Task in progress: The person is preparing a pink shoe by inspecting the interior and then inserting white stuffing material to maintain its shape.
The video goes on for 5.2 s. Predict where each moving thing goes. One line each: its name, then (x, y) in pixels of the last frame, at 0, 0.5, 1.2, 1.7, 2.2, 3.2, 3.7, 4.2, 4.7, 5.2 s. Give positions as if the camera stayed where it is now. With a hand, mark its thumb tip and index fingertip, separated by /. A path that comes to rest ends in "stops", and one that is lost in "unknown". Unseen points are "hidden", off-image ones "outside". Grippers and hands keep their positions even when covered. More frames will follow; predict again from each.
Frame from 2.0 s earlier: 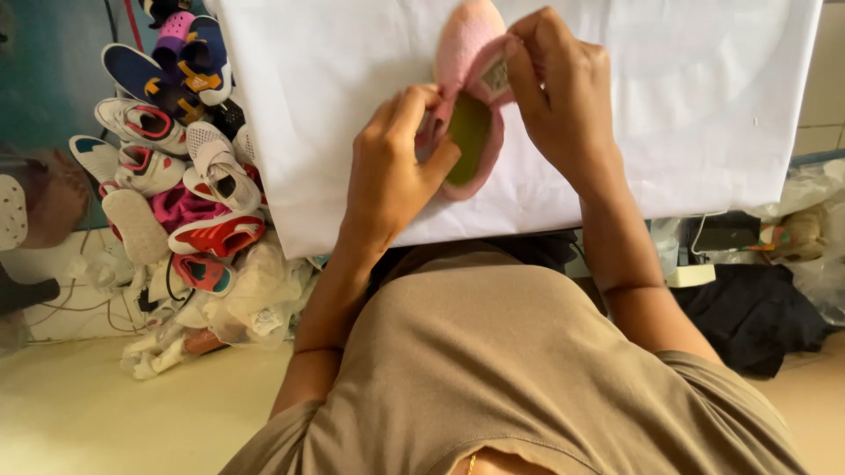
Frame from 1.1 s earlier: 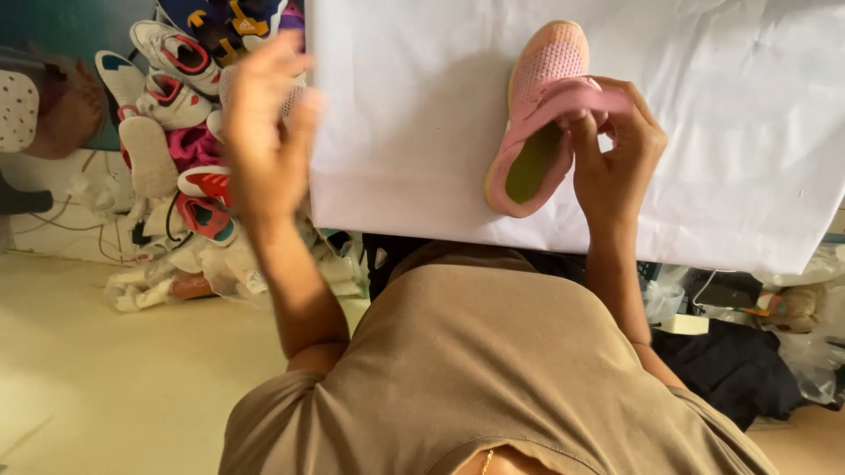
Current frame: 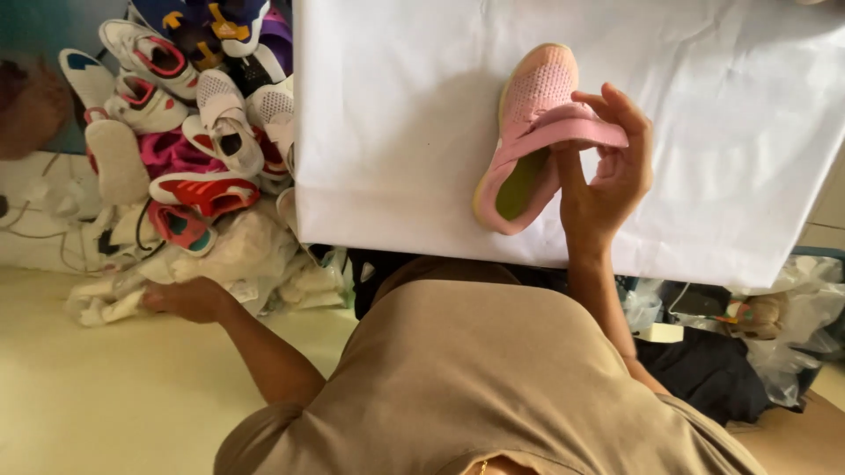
pink knit shoe with strap: (531, 136) (536, 133) (536, 140) (538, 134) (539, 134) (526, 135) (591, 136) stops
white stuffing paper wad: hidden (205, 268) (216, 262) (216, 260) (216, 258) (192, 281) (328, 134) (610, 159) (627, 192) (604, 197)
left hand: (184, 279)/(136, 293) (236, 266)/(209, 292) (236, 262)/(210, 274) (215, 250)/(200, 264) (230, 267)/(212, 279) (157, 298)/(150, 292) (253, 190)/(204, 118) (565, 202)/(582, 133) (599, 239)/(594, 149) (598, 238)/(563, 180)
right hand: (562, 128)/(608, 94) (556, 129)/(588, 100) (560, 133)/(587, 108) (561, 131)/(589, 107) (560, 128)/(587, 102) (553, 126)/(579, 100) (664, 178)/(718, 129) (637, 199)/(702, 148) (661, 224)/(727, 165) (639, 238)/(637, 150)

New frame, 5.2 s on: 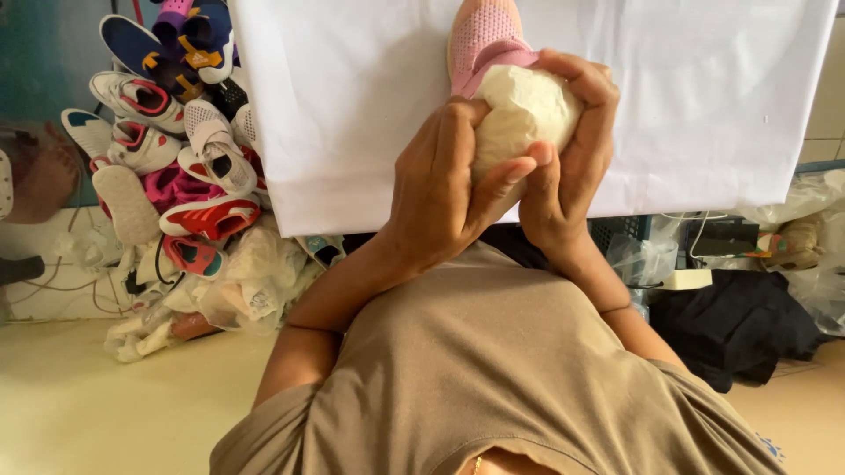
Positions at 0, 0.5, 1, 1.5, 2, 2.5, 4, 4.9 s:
white stuffing paper wad: (524, 121) (601, 101) (606, 131) (597, 133) (502, 186) (463, 156) (482, 122) (487, 111)
left hand: (526, 165)/(489, 117) (577, 182)/(543, 72) (602, 239)/(564, 93) (587, 200)/(632, 194) (509, 193)/(521, 176) (463, 178)/(459, 138) (487, 163)/(509, 146) (472, 141)/(494, 141)
right hand: (554, 151)/(551, 67) (641, 84)/(672, 31) (657, 109)/(630, 72) (568, 141)/(675, 107) (551, 156)/(509, 123) (499, 141)/(529, 85) (513, 120)/(518, 105) (514, 111)/(522, 98)

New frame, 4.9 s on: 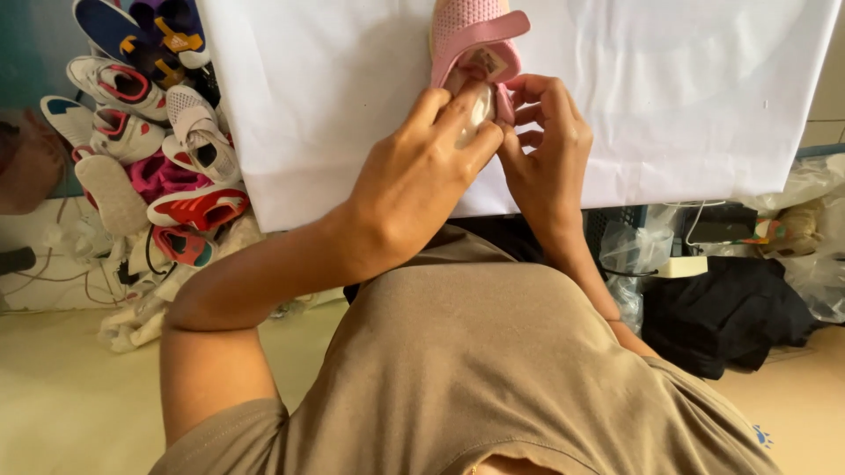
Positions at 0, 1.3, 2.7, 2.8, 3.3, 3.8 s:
pink knit shoe with strap: (473, 59) (461, 70) (455, 70) (452, 72) (448, 77) (438, 57)
white stuffing paper wad: (473, 111) (453, 110) (457, 107) (457, 108) (459, 110) (453, 93)
left hand: (458, 142)/(479, 142) (432, 133)/(419, 80) (442, 160)/(429, 91) (442, 160)/(431, 93) (441, 146)/(430, 95) (447, 146)/(430, 88)
right hand: (500, 111)/(509, 97) (490, 130)/(494, 78) (422, 103)/(477, 52) (422, 100)/(478, 52) (458, 96)/(467, 55) (425, 78)/(465, 44)

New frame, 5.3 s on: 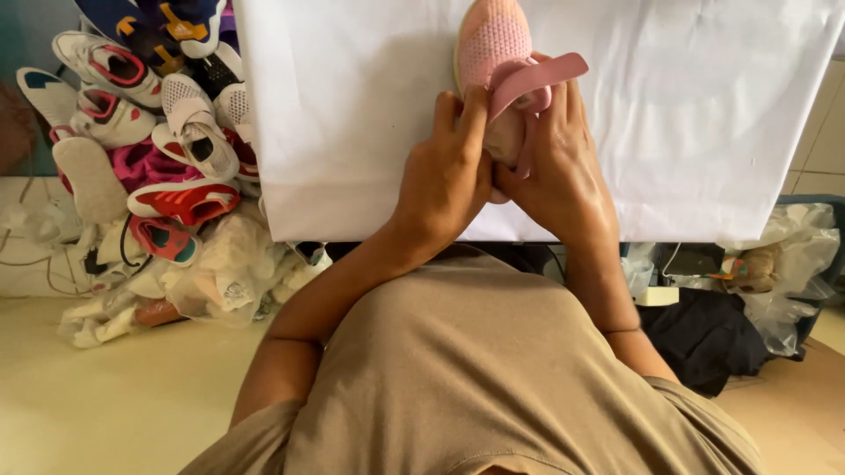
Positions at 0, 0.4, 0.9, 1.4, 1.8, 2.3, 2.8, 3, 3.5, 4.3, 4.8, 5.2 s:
pink knit shoe with strap: (502, 87) (501, 91) (503, 91) (500, 87) (510, 76) (518, 72) (510, 71) (511, 69) (510, 71) (504, 78) (509, 80) (512, 83)
white stuffing paper wad: (504, 135) (504, 136) (510, 135) (502, 124) (510, 107) (509, 107) (509, 107) (509, 107) (509, 107) hidden hidden hidden
left hand: (480, 142)/(484, 99) (496, 180)/(477, 103) (502, 183)/(480, 91) (500, 168)/(468, 79) (504, 129)/(481, 57) (503, 135)/(503, 12) (508, 128)/(489, 17) (511, 123)/(488, 30) (491, 88)/(473, 54) (481, 87)/(473, 67) (473, 51)/(454, 105) (487, 102)/(457, 60)
right hand: (500, 157)/(524, 68) (496, 153)/(527, 56) (484, 142)/(529, 58) (507, 161)/(542, 26) (498, 133)/(534, 67) (530, 113)/(531, 97) (533, 115)/(532, 108) (531, 114)/(535, 99) (518, 130)/(536, 102) (518, 77)/(522, 73) (513, 104)/(505, 133) (515, 129)/(542, 93)

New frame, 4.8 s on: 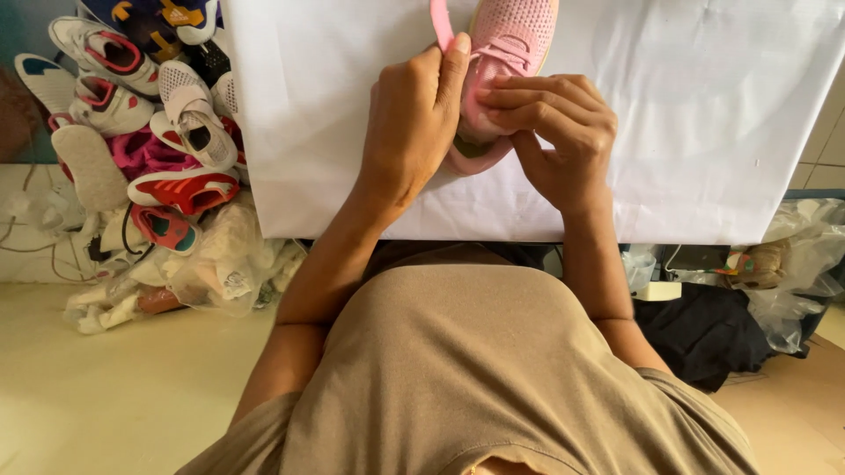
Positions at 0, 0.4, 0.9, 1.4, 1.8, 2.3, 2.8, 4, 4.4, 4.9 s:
left hand: (461, 41)/(443, 97) (475, 96)/(445, 50) (504, 109)/(522, 87) (513, 120)/(512, 112) (449, 127)/(452, 97) (447, 95)/(446, 96) (453, 90)/(452, 93) (524, 146)/(525, 108) (514, 170)/(509, 134) (456, 139)/(448, 85)
right hand: (504, 97)/(495, 127) (507, 123)/(533, 86) (518, 118)/(537, 99) (529, 98)/(535, 90) (522, 110)/(530, 97) (489, 141)/(485, 113) (494, 136)/(469, 103) (520, 123)/(541, 113) (520, 125)/(539, 115) (475, 127)/(530, 92)

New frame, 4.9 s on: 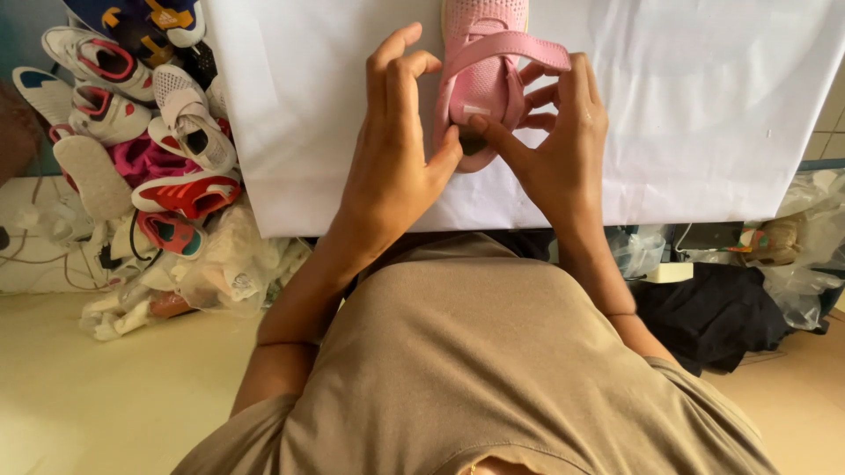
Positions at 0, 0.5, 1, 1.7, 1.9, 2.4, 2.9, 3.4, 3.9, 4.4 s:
pink knit shoe with strap: (482, 71) (482, 68) (482, 54) (487, 49) (486, 46) (487, 50) (487, 48) (481, 53) (482, 91) (479, 94)
left hand: (449, 129)/(437, 74) (448, 118)/(438, 55) (455, 91)/(447, 79) (460, 92)/(446, 86) (460, 95)/(446, 80) (465, 93)/(447, 73) (465, 123)/(440, 75) (455, 118)/(442, 81) (459, 156)/(445, 122) (461, 165)/(447, 91)
right hand: (467, 115)/(523, 76) (474, 114)/(516, 67) (502, 90)/(517, 68) (490, 85)/(517, 61) (491, 84)/(518, 61) (492, 94)/(521, 63) (475, 85)/(520, 58) (457, 103)/(520, 53) (473, 111)/(521, 66) (462, 119)/(512, 62)

